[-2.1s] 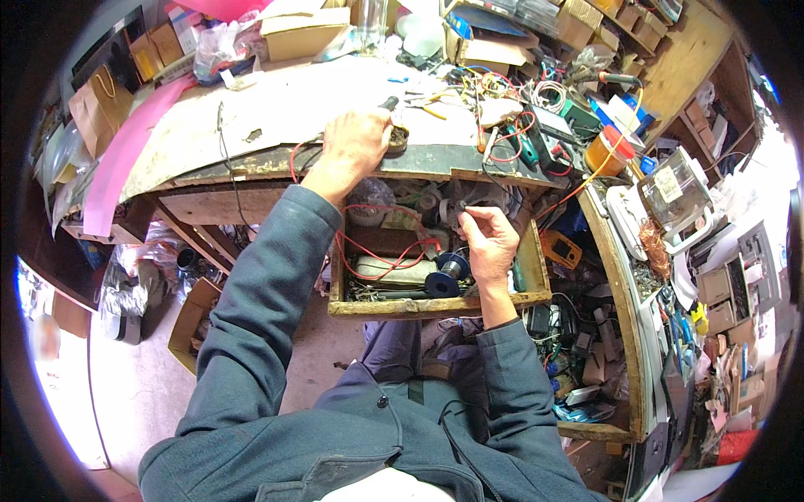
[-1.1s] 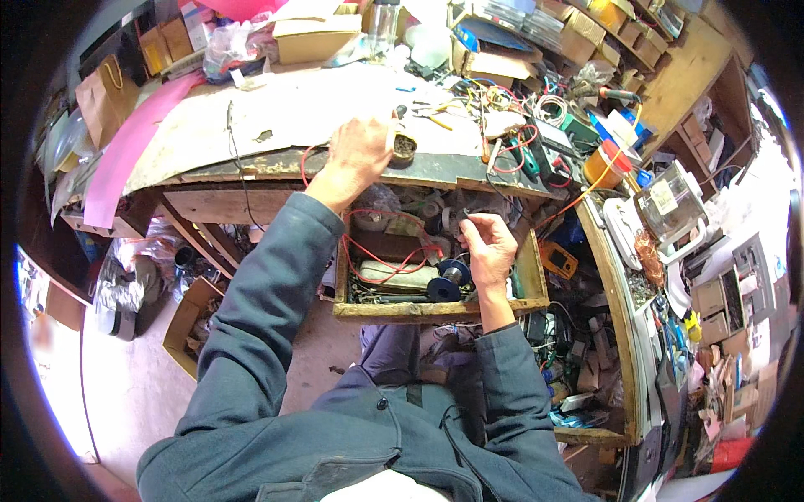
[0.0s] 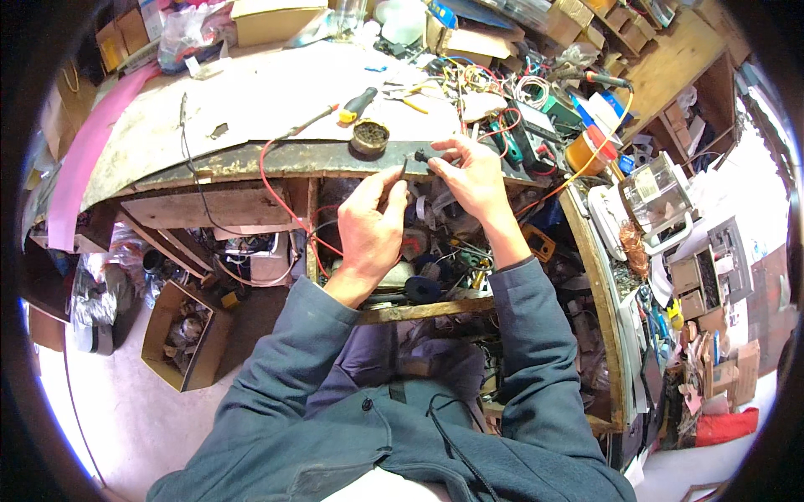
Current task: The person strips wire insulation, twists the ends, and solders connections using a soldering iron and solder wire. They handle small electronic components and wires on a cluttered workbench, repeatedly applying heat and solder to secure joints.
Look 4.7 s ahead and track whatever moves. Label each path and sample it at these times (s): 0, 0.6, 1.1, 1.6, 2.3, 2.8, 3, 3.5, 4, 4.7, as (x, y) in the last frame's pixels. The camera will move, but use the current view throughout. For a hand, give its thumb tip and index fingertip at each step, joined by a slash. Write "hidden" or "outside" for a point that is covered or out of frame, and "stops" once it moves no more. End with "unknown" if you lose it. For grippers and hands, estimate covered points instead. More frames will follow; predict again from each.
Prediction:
soldering iron with grey and orange handle: (598, 78) (601, 76) (619, 70) (499, 223) (484, 232) (481, 235) (482, 235) (480, 237) (481, 238) (488, 233)
left hand: (401, 187)/(398, 168) (402, 191)/(403, 176) (394, 192)/(396, 177) (399, 190)/(397, 184) (404, 196)/(400, 190) (406, 199)/(402, 193) (407, 199)/(403, 193) (406, 200)/(406, 191) stops
right hand: (433, 163)/(437, 149) (605, 70)/(591, 74) (638, 64)/(637, 74) (533, 255)/(529, 231) (512, 262)/(512, 238) (502, 268)/(509, 248) (503, 267)/(509, 248) (502, 270)/(508, 249) (503, 270)/(507, 249) (522, 249)/(515, 236)

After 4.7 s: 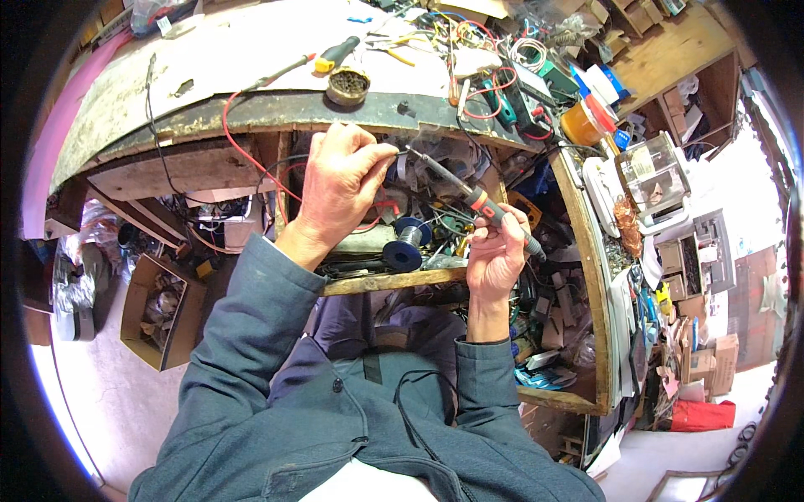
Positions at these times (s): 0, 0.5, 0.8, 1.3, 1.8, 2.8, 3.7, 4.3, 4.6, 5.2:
soldering iron with grey and orange handle: (477, 200) (482, 202) (484, 205) (515, 248) (510, 252) (519, 248) (499, 245) (502, 243) (506, 238) (500, 153)
left hand: (387, 164)/(391, 154) (386, 166)/(393, 152) (390, 167)/(395, 155) (422, 225)/(418, 210) (420, 221)/(418, 211) (422, 206)/(416, 194) (415, 195)/(415, 189) (409, 193)/(414, 187) (406, 183)/(410, 174) (389, 103)/(392, 92)
right hand: (512, 219)/(505, 205) (518, 217)/(507, 207) (522, 221)/(511, 212) (552, 262)/(543, 263) (549, 265)/(538, 264) (553, 265)/(547, 258) (524, 271)/(530, 255) (527, 268)/(534, 255) (532, 263)/(537, 251) (512, 180)/(525, 163)

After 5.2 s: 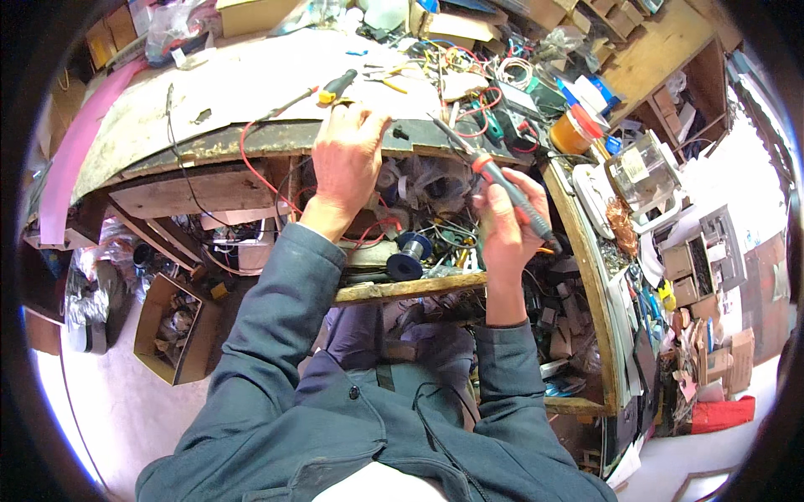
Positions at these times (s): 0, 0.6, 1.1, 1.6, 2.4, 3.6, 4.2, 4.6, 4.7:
soldering iron with grey and orange handle: (484, 164) (477, 159) (481, 158) (482, 164) (472, 169) (460, 170) stops
left hand: (384, 127)/(385, 118) (389, 118)/(382, 114) (385, 118)/(387, 111) (385, 132)/(380, 125) (383, 137)/(376, 138) stops
right hand: (496, 188)/(507, 172) (500, 175)/(503, 166) (507, 165)/(506, 159) (506, 175)/(505, 168) (498, 175)/(497, 172) (482, 181)/(483, 172) (480, 184)/(482, 174) stops

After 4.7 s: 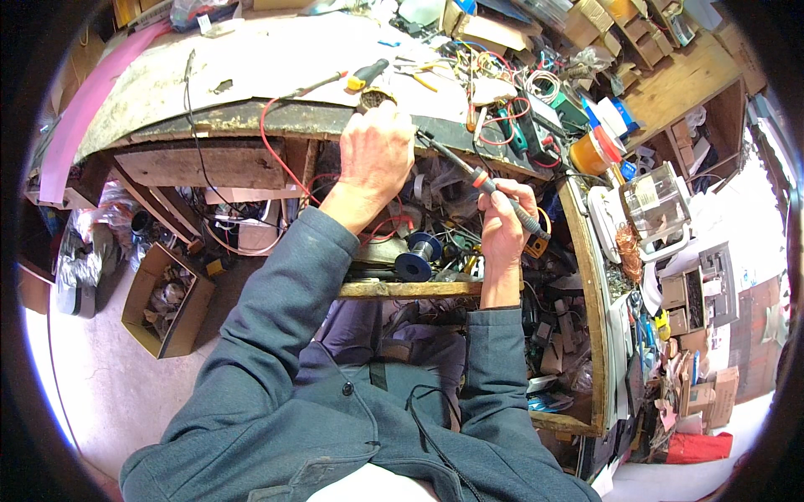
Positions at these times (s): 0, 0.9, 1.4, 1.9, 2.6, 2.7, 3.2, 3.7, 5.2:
soldering iron with grey and orange handle: (481, 179) (480, 179) (483, 179) (479, 179) (479, 177) (484, 179) (480, 177) (483, 178) (526, 158)
right hand: (496, 197)/(502, 186) (496, 199)/(502, 188) (497, 196)/(503, 187) (494, 198)/(501, 188) (492, 198)/(502, 187) (495, 199)/(506, 188) (493, 198)/(502, 188) (495, 198)/(504, 187) (543, 179)/(557, 172)

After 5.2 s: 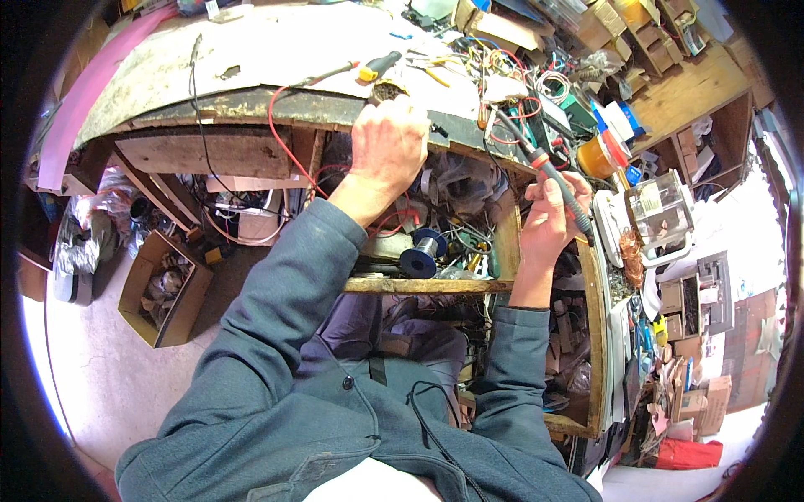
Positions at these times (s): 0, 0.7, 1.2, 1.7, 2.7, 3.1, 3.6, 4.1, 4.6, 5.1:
soldering iron with grey and orange handle: (539, 158) (636, 102) (628, 84) stops
small black plug: (438, 131) (438, 131) (438, 131) (438, 131) (447, 132) (451, 137) (452, 140) stops
black test lead wire: (226, 188) (221, 168) (219, 165) (219, 171) (223, 180) stops
left hand: (422, 123)/(416, 125) (425, 129)/(416, 128) (427, 131)/(417, 132) (428, 130)/(418, 129) (436, 137)/(434, 126) (439, 148)/(438, 132) (436, 146)/(436, 137) (433, 145)/(433, 137) (438, 146)/(432, 143) (441, 153)/(440, 145)
right hand: (554, 180)/(567, 174) (647, 102)/(640, 101) (629, 73)/(624, 79) (525, 97)/(521, 87) (449, 141)/(450, 130) (450, 144)/(452, 136) (451, 146)/(454, 136) stops

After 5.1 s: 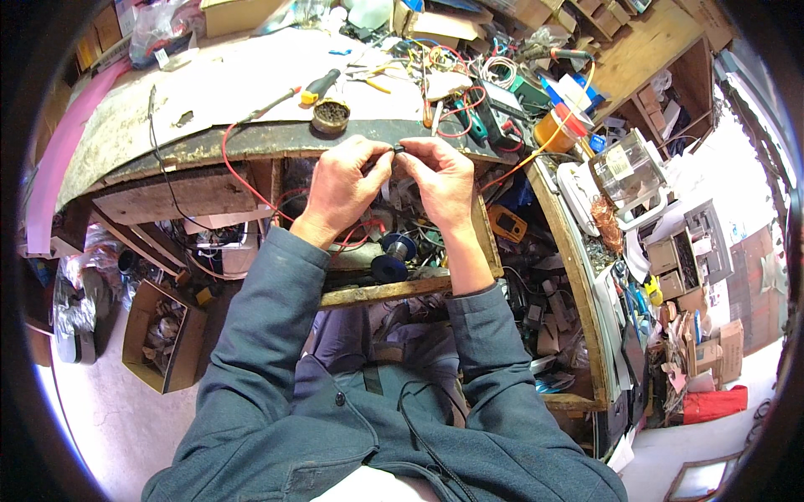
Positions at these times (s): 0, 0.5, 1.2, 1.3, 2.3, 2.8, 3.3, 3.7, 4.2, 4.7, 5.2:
small black plug: (398, 148) (399, 153) (401, 156) (399, 155) (398, 140) (388, 129) stops
left hand: (389, 160)/(386, 152) (391, 167)/(388, 155) (392, 171)/(388, 163) (391, 172)/(387, 164) (381, 160)/(374, 137) (362, 142)/(362, 131) (362, 140)/(359, 118) (357, 160)/(353, 137) (361, 280)/(339, 287) (342, 268)/(333, 271) (348, 274)/(345, 270)
right hand: (401, 156)/(401, 143) (403, 160)/(404, 147) (405, 162)/(402, 152) (405, 162)/(401, 152) (406, 146)/(408, 139) (391, 131)/(398, 120) (461, 218)/(464, 213) (475, 229)/(473, 247) (476, 231)/(474, 251) (466, 233)/(465, 256) (494, 296)/(486, 315)

